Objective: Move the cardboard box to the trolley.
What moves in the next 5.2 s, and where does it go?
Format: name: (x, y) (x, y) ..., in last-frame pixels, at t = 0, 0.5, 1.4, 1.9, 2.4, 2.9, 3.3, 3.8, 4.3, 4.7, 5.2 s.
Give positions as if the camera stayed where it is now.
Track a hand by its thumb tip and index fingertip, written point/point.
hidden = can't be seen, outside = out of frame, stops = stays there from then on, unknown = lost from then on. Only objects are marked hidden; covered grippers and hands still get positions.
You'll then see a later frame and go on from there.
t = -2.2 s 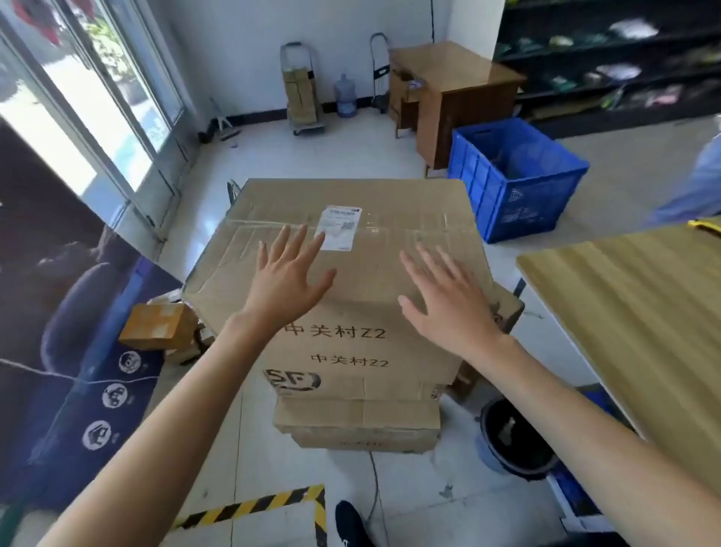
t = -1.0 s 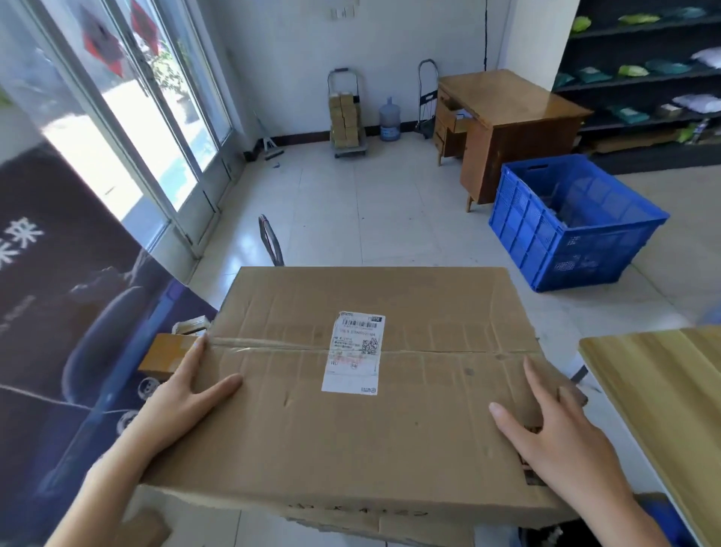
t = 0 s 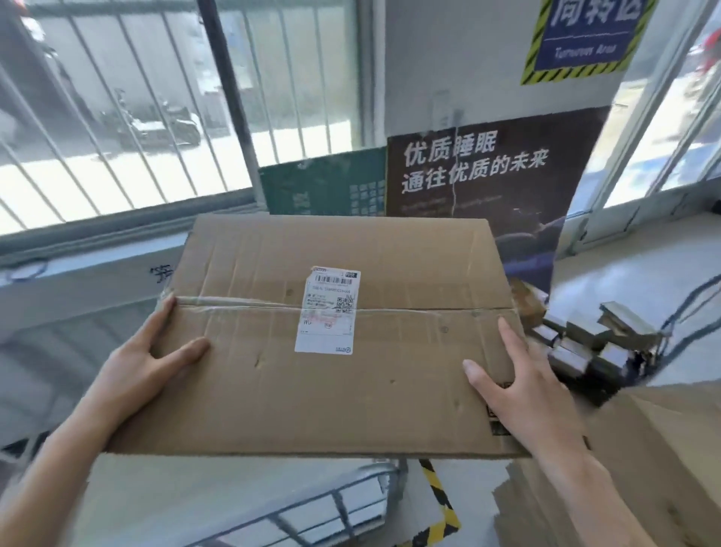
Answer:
large cardboard box with red-stamped label: (332, 333) (69, 413) (72, 380) (128, 400) (158, 448) (168, 457) (159, 446) (136, 424) stops
left hand: (199, 341)/(178, 285) outside outside (59, 427)/(42, 408) (111, 470)/(96, 465) (125, 503)/(111, 482) (148, 479)/(124, 471) (117, 456)/(105, 451) (123, 457)/(119, 450) (123, 434)/(122, 422) (80, 422)/(81, 398)
right hand: (470, 362)/(504, 319) (229, 389)/(257, 340) (185, 375)/(207, 342) (199, 399)/(210, 373) (210, 446)/(219, 423) (214, 467)/(227, 433) (203, 458)/(215, 425) (179, 432)/(192, 406) (174, 430)/(174, 410) (165, 420)/(166, 399) (156, 413)/(169, 376)

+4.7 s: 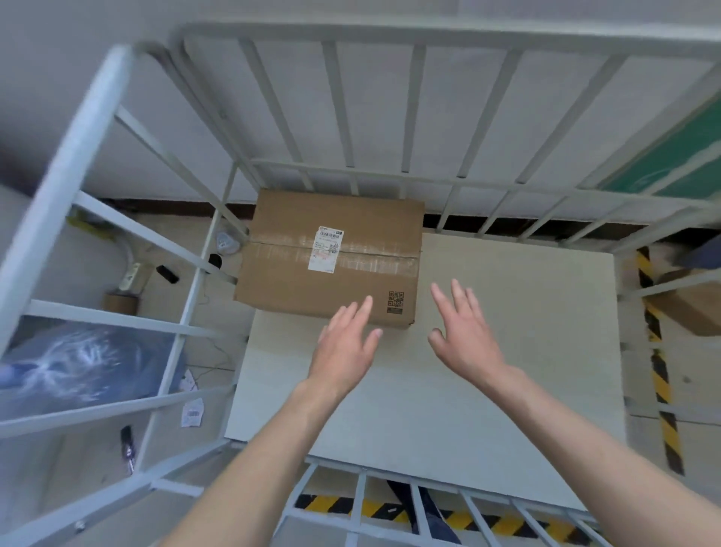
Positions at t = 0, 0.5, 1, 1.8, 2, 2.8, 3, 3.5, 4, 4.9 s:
left hand: (375, 327)/(365, 295) outside unknown
right hand: (439, 328)/(439, 282) outside unknown

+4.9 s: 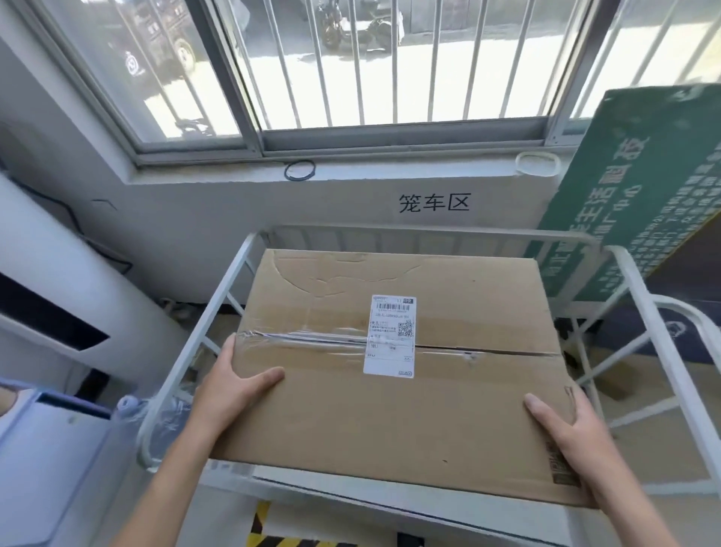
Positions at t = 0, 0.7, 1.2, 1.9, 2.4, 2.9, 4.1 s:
cardboard box with central white label: (397, 363) (381, 368) (422, 370) (457, 388) (459, 384) (454, 346) (450, 346)
left hand: (284, 369)/(239, 332) (308, 344)/(287, 324) (365, 361)/(344, 341) (418, 395)/(404, 366) (420, 416)/(422, 390) (419, 381)/(421, 359) (480, 420)/(496, 382)
right hand: (525, 399)/(542, 382) (445, 384)/(470, 383) (473, 370)/(503, 383) (485, 408)/(502, 399) (470, 428)/(472, 397) (471, 388)/(467, 367) (514, 449)/(547, 423)

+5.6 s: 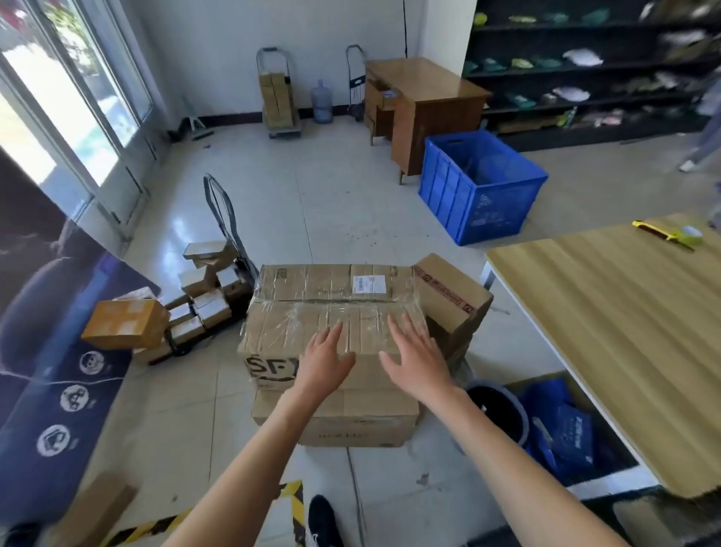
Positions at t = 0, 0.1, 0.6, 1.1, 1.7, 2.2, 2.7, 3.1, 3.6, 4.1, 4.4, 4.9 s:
worn cardboard box covered in clear tape: (332, 318) (332, 318) (332, 318) (335, 336) (121, 390) outside hidden hidden outside outside outside outside
left hand: (352, 353)/(337, 320) (341, 336)/(327, 308) (286, 313)/(259, 295) (267, 320)/(245, 325) outside unknown
right hand: (380, 349)/(392, 312) (375, 332)/(388, 300) (392, 316)/(407, 297) (386, 298)/(407, 281) (195, 294)/(202, 253) outside unknown

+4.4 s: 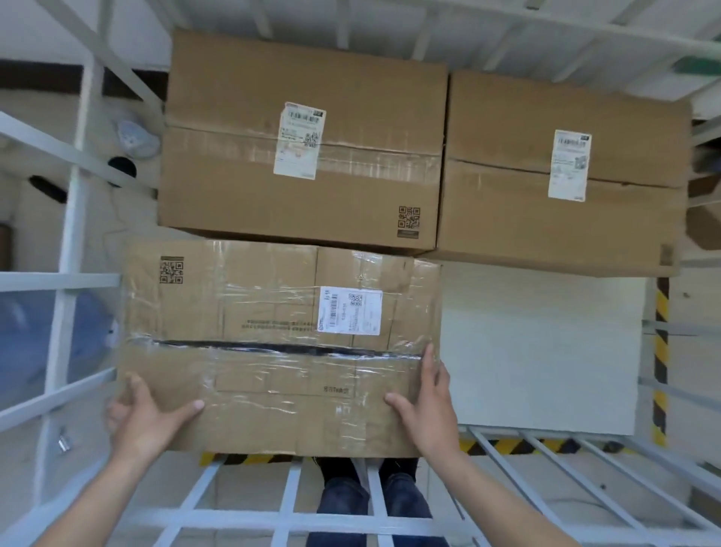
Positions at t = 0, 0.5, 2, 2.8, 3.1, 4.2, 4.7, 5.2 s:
worn cardboard box covered in clear tape: (276, 350) (278, 337) hidden hidden hidden hidden hidden (239, 329)
left hand: (206, 397)/(127, 375) (223, 390)/(180, 352) unknown
right hand: (387, 389)/(437, 339) (409, 377)/(442, 331) unknown

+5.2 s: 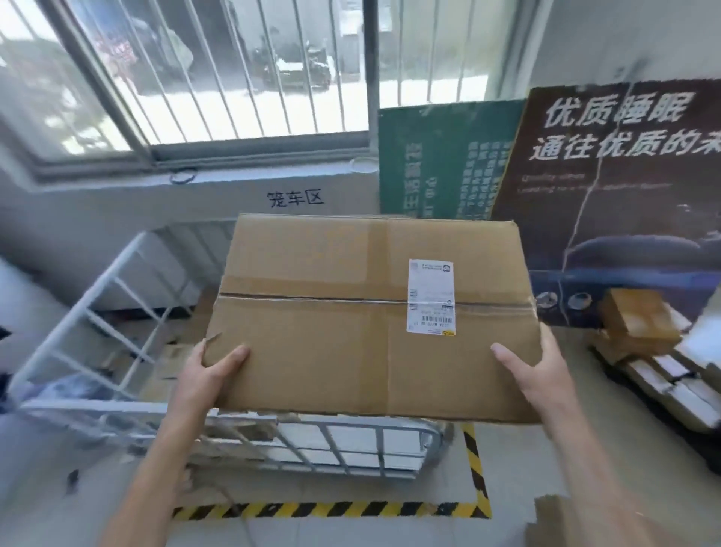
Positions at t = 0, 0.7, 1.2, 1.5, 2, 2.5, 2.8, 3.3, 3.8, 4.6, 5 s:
flat cardboard box with crossed brown tape: (374, 316) (200, 279) (192, 246) (244, 287) (303, 376) (337, 393) (337, 408) stops
left hand: (252, 345)/(228, 337) (44, 322)/(37, 324) (69, 267)/(62, 264) (134, 283)/(131, 283) (222, 348)/(216, 355) (268, 369)/(261, 372) (274, 386)/(263, 393) (271, 398)/(263, 394) (263, 366)/(260, 361) (379, 340)/(398, 318) (516, 500)/(543, 460)
right hand: (494, 343)/(526, 321) (279, 269)/(306, 246) (247, 228)/(277, 217) (278, 273)/(306, 264) (338, 358)/(364, 352) (369, 375)/(391, 371) (369, 390)/(389, 382) (344, 391)/(354, 385) (293, 364)/(303, 357) (395, 386)/(433, 395) outside

